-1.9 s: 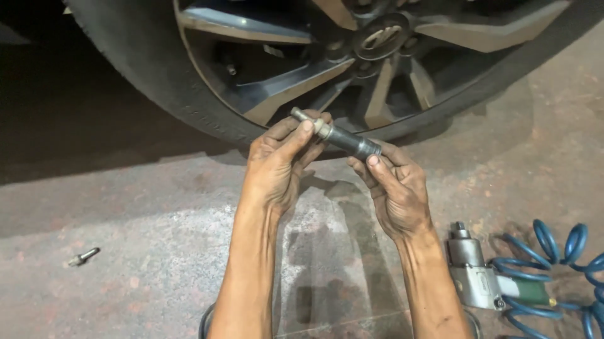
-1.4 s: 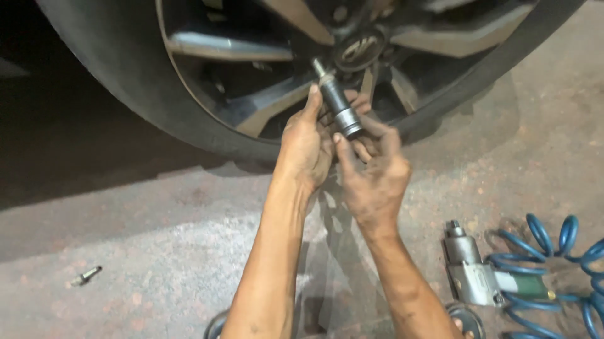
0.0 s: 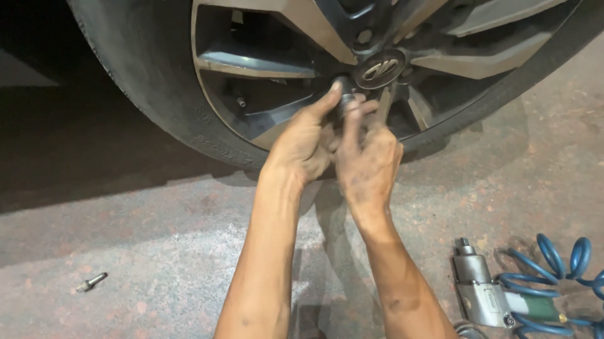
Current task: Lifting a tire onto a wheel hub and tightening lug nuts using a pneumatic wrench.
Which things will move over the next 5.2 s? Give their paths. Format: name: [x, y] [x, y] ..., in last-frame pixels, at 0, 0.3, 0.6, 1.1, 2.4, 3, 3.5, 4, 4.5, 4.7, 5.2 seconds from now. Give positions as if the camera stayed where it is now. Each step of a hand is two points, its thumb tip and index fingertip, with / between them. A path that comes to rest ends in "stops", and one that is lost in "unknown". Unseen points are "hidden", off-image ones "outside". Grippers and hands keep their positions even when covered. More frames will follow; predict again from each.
dark metal deep socket: [346, 94] [351, 101] [347, 93] [349, 105] [348, 94] [348, 93] [336, 108] [327, 120] [287, 179] [316, 171] [422, 138]
silver lug bolt: [92, 282] [92, 282] [92, 282] [92, 282] [92, 282] [92, 282] [92, 282] [151, 244] [222, 200] [248, 187] [467, 96]
left hand: [339, 90]/[355, 97] [349, 84]/[346, 106] [346, 82]/[348, 101] [352, 86]/[344, 108] [335, 86]/[351, 105] [334, 84]/[355, 94] [353, 83]/[352, 112] [127, 257]/[118, 252] [227, 189]/[236, 184] [265, 157]/[276, 153] [397, 108]/[413, 106]
right hand: [346, 107]/[349, 112] [338, 110]/[357, 104] [350, 103]/[344, 112] [339, 115]/[368, 103] [355, 101]/[345, 121] [342, 98]/[337, 123] [359, 97]/[336, 126] [340, 154]/[337, 153] [298, 198]/[300, 172] [327, 191]/[331, 161] [419, 167]/[420, 142]

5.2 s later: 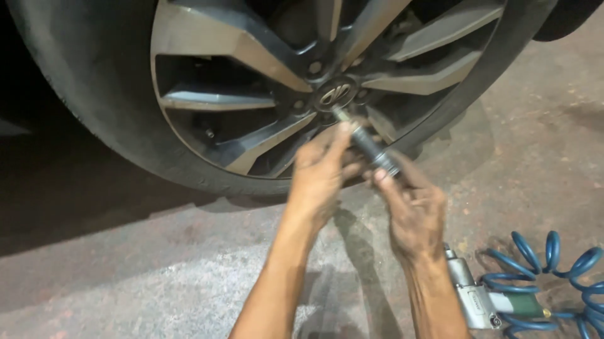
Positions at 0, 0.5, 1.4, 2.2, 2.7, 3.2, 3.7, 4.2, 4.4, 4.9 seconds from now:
dark metal deep socket: [374, 151] [374, 71] [380, 78] [380, 81] [377, 77] [372, 73] [368, 69] [373, 73] [377, 79] [395, 146]
silver lug bolt: [344, 120] hidden hidden hidden hidden hidden hidden hidden hidden [369, 61]
left hand: [346, 126]/[363, 123] [353, 70]/[388, 64] [372, 60]/[375, 81] [377, 58]/[368, 87] [363, 62]/[374, 78] [361, 58]/[381, 71] [352, 65]/[384, 72] [366, 63]/[381, 68] [374, 62]/[376, 69] [394, 149]/[407, 153]
right hand: [373, 177]/[374, 154] [370, 87]/[389, 55] [372, 76]/[393, 71] [368, 77]/[391, 80] [373, 72]/[383, 85] [384, 71]/[374, 99] [377, 82]/[376, 87] [367, 90]/[396, 73] [367, 89]/[389, 83] [467, 231]/[456, 217]

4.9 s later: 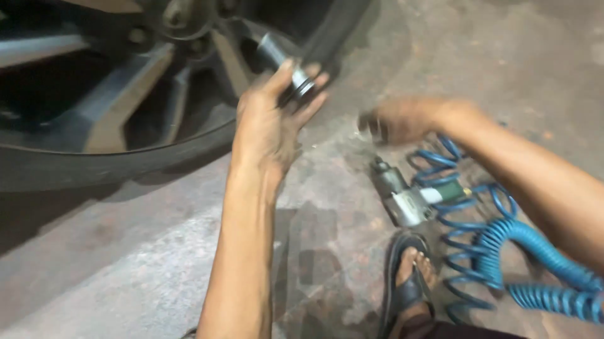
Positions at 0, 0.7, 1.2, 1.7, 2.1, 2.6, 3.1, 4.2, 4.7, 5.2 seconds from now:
dark metal deep socket: [286, 66] [304, 162] [316, 153] [328, 120] [309, 122] [262, 119] [223, 67] [231, 71] outside outside
pneumatic impact wrench with blue coiled hose: [406, 200] [411, 206] [401, 294] hidden hidden hidden hidden hidden hidden hidden
left hand: [285, 70]/[303, 72] [300, 159]/[314, 158] [305, 146]/[339, 145] [321, 110]/[387, 126] [303, 113]/[339, 126] [259, 111]/[278, 124] [211, 66]/[244, 72] [219, 68]/[255, 72] outside outside
right hand: [389, 141]/[377, 130] [432, 201]/[420, 179] [452, 232]/[414, 196] [496, 209]/[455, 168] [445, 233]/[395, 175] [381, 274]/[336, 179] [332, 143]/[323, 117] [363, 140]/[347, 123] [378, 80]/[366, 55] [380, 66]/[370, 36]

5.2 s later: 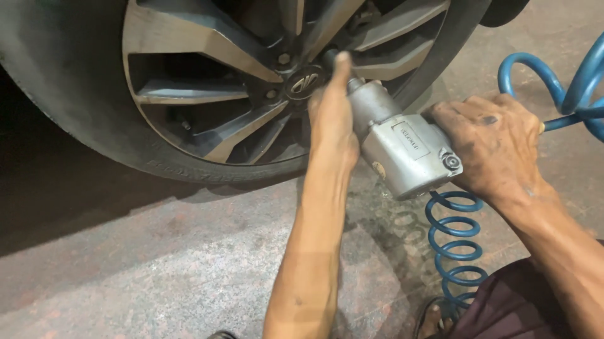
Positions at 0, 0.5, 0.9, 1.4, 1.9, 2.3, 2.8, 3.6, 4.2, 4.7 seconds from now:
dark metal deep socket: [335, 63] [341, 66] [339, 69] [343, 70] [333, 81] [294, 74] [293, 75] [295, 71] [297, 78] [283, 111]
pneumatic impact wrench with blue coiled hose: [400, 144] [391, 138] [388, 144] [390, 146] [388, 170] [352, 162] [343, 153] [344, 154] [344, 158] [328, 184]
left hand: [347, 60]/[359, 76] [333, 55]/[365, 73] [326, 64]/[358, 79] [332, 61]/[359, 80] [323, 85]/[357, 98] [290, 79]/[322, 94] [277, 79]/[317, 80] [285, 70]/[316, 86] [285, 75]/[316, 90] [272, 114]/[303, 118]
right hand: [436, 138]/[432, 118] [419, 151]/[425, 126] [415, 153]/[422, 132] [414, 156]/[421, 133] [419, 182]/[416, 145] [384, 165]/[377, 133] [372, 172]/[380, 143] [378, 171]/[379, 134] [375, 172]/[380, 144] [359, 194]/[356, 160]

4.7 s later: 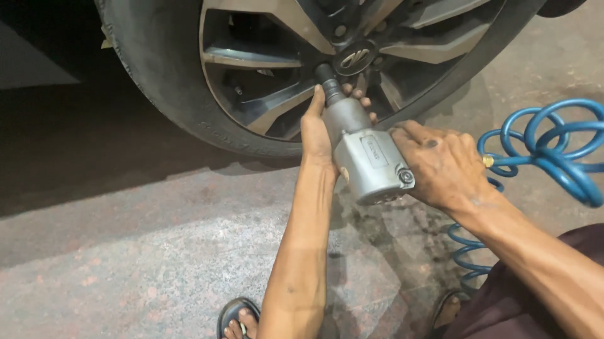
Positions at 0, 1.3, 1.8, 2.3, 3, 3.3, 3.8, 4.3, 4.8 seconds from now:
dark metal deep socket: [328, 81] [330, 82] [366, 94] [385, 74] [386, 74] [385, 73] [386, 75] [386, 75] [391, 49]
pneumatic impact wrench with blue coiled hose: [365, 156] [364, 152] [405, 167] [430, 151] [420, 145] [420, 141] [421, 144] [421, 144] [442, 139]
left hand: [316, 83]/[347, 90] [323, 75]/[345, 94] [353, 96]/[387, 101] [394, 71]/[401, 90] [373, 71]/[403, 77] [369, 74]/[403, 78] [378, 70]/[401, 86] [380, 70]/[404, 85] [379, 62]/[420, 65]
right hand: [395, 168]/[396, 134] [400, 155]/[400, 138] [444, 173]/[438, 148] [468, 142]/[460, 129] [463, 136]/[460, 128] [456, 138]/[455, 129] [456, 142]/[454, 130] [456, 142]/[453, 132] [478, 138]/[471, 114]

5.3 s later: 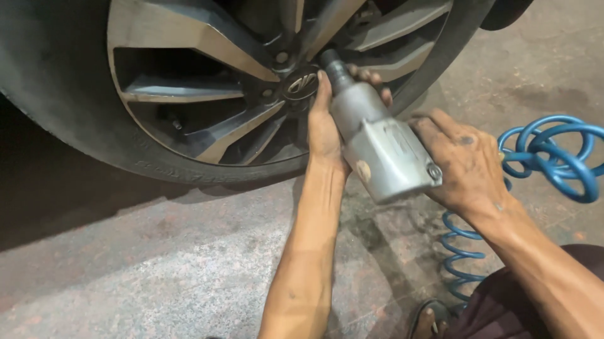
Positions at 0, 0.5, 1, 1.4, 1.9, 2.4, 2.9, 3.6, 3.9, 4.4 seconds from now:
dark metal deep socket: [335, 69] [335, 63] [338, 70] [288, 76] [290, 69] [294, 77] [294, 111] [278, 110] [278, 108] [294, 119]
pneumatic impact wrench with blue coiled hose: [382, 149] [381, 144] [382, 155] [355, 162] [352, 155] [345, 164] [351, 195] [325, 183] [325, 185] [339, 200]
left hand: [321, 68]/[357, 74] [321, 61]/[354, 75] [325, 70]/[360, 84] [284, 86]/[322, 87] [296, 57]/[321, 76] [281, 69]/[311, 88] [280, 112]/[318, 118] [278, 97]/[300, 115] [285, 99]/[301, 114] [285, 117]/[315, 130]
right hand: [415, 157]/[411, 127] [410, 161]/[407, 134] [410, 180]/[413, 135] [390, 189]/[384, 149] [384, 177]/[378, 139] [376, 175]/[378, 146] [382, 212]/[374, 166] [360, 180]/[355, 160] [360, 193]/[356, 162] [375, 205]/[371, 183]

